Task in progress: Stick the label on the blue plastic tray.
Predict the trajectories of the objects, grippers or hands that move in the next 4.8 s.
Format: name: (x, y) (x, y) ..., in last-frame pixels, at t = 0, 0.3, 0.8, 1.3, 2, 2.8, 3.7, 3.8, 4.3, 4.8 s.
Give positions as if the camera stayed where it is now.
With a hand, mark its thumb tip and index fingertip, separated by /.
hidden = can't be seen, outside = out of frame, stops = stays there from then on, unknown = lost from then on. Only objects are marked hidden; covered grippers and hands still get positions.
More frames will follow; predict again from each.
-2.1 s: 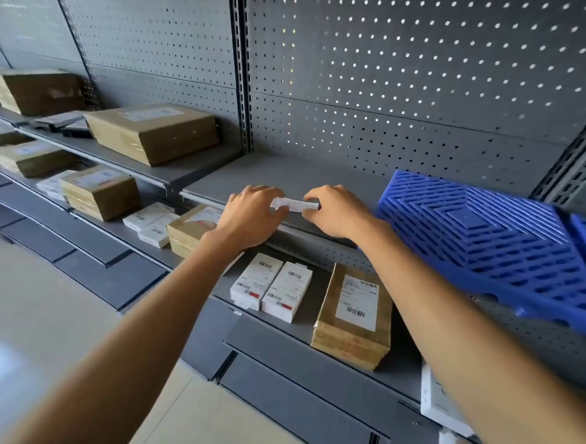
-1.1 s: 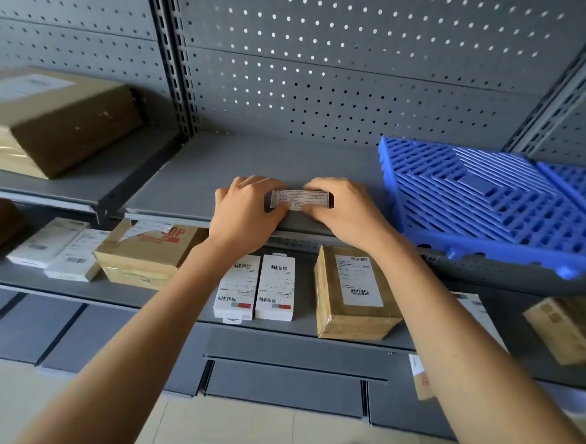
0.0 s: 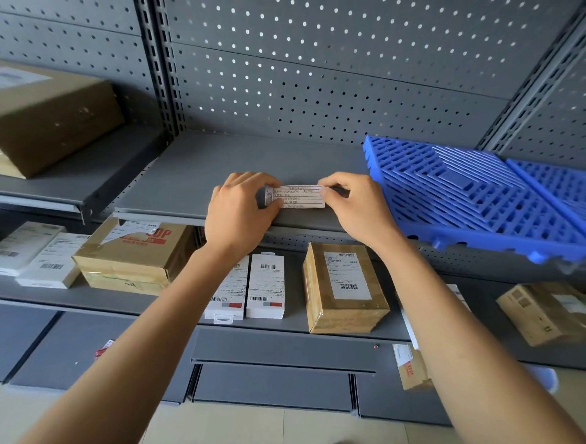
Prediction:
white paper label: (297, 195) (309, 187) (384, 189) (478, 203) (482, 219) stops
left hand: (279, 199)/(277, 184) (278, 187)/(283, 183) (352, 179)/(358, 176) (447, 191)/(460, 190) (452, 206)/(466, 203) (454, 198)/(458, 199) (294, 184)/(298, 180) (283, 186)/(286, 183) (272, 192)/(267, 178) (273, 194)/(269, 184)
right hand: (327, 188)/(318, 187) (337, 180)/(327, 178) (417, 180)/(408, 174) (508, 198)/(504, 194) (506, 218)/(502, 206) (504, 203)/(492, 198) (342, 191)/(336, 183) (329, 193)/(324, 182) (307, 200)/(311, 183) (305, 201)/(308, 186)

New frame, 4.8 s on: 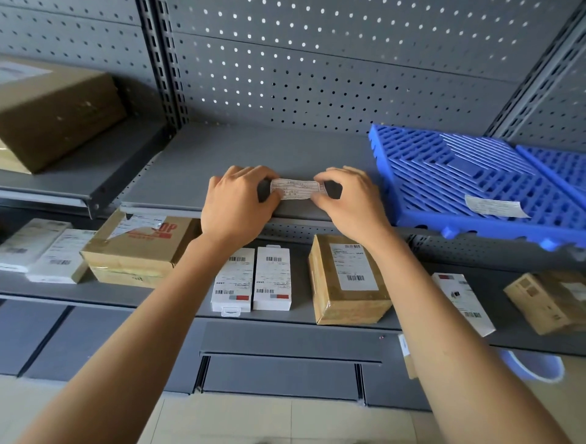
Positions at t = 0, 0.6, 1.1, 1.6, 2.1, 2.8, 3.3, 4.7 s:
white paper label: (296, 189) (298, 190) (305, 185) (423, 184) outside outside outside outside
left hand: (280, 185)/(275, 175) (275, 185)/(274, 176) (275, 177)/(281, 174) (394, 174)/(402, 169) outside outside outside outside
right hand: (312, 192)/(315, 177) (323, 187)/(318, 179) (339, 181)/(332, 174) (477, 182)/(470, 171) outside outside outside outside

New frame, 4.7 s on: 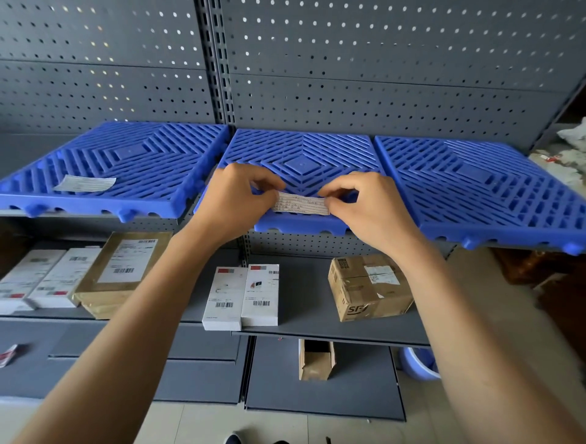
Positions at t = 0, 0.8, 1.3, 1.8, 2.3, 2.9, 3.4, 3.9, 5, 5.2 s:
left hand: (269, 192)/(282, 185) (264, 187)/(270, 186) (145, 190)/(159, 189) outside outside outside outside outside outside outside
right hand: (330, 199)/(318, 191) (315, 192)/(308, 183) (199, 192)/(193, 183) outside outside outside outside outside outside outside

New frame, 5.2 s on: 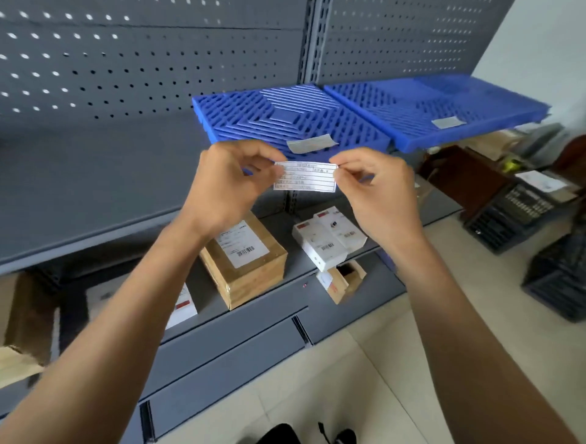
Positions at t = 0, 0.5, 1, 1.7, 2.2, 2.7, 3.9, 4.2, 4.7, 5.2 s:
white paper label: (305, 177) (490, 199) outside outside (555, 134) (497, 106) (476, 119) (476, 119) (487, 111) (487, 111)
left hand: (279, 169)/(283, 164) (486, 187)/(491, 184) outside outside (568, 116)/(575, 115) (526, 89)/(530, 85) (516, 103)/(513, 104) (522, 101)/(517, 101) (524, 106)/(518, 105) (504, 168)/(495, 165)
right hand: (341, 171)/(331, 164) (547, 201)/(537, 192) outside outside outside (547, 92)/(540, 89) (529, 100)/(521, 100) (532, 98)/(524, 96) (531, 97)/(520, 96) (509, 147)/(496, 146)

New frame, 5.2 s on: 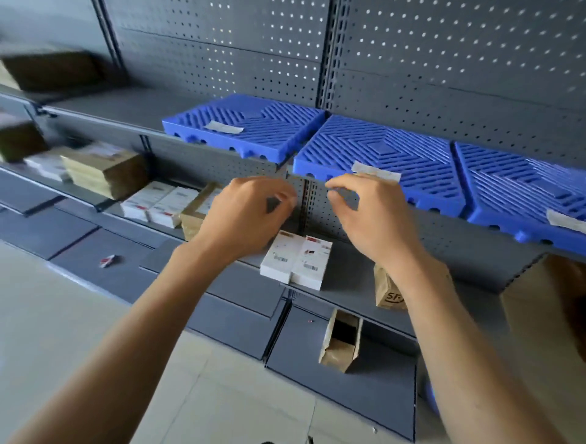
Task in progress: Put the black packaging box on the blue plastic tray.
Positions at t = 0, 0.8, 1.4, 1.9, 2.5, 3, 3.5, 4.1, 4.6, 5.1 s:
left hand: (289, 197)/(295, 195) (91, 185)/(94, 178) (3, 162)/(2, 157) outside outside outside outside outside outside outside
right hand: (334, 191)/(329, 186) (127, 174)/(128, 171) (33, 149)/(33, 146) outside outside outside outside outside outside outside

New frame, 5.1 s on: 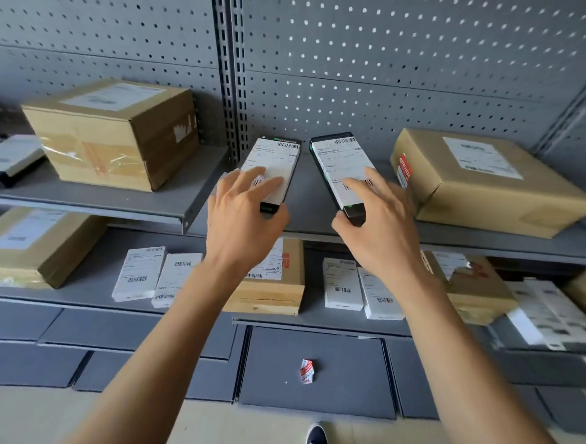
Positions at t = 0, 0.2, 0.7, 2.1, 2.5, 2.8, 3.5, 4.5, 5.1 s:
black packaging box with white label: (269, 171) (303, 173) (485, 224) outside outside outside outside outside outside
black packaging box with white label: (345, 172) (387, 178) outside outside outside outside outside outside outside
left hand: (280, 204)/(279, 180) (308, 212)/(312, 185) (479, 275)/(484, 241) outside outside outside outside outside outside
right hand: (341, 214)/(345, 184) (378, 226)/(388, 189) (584, 317)/outside outside outside outside outside outside outside

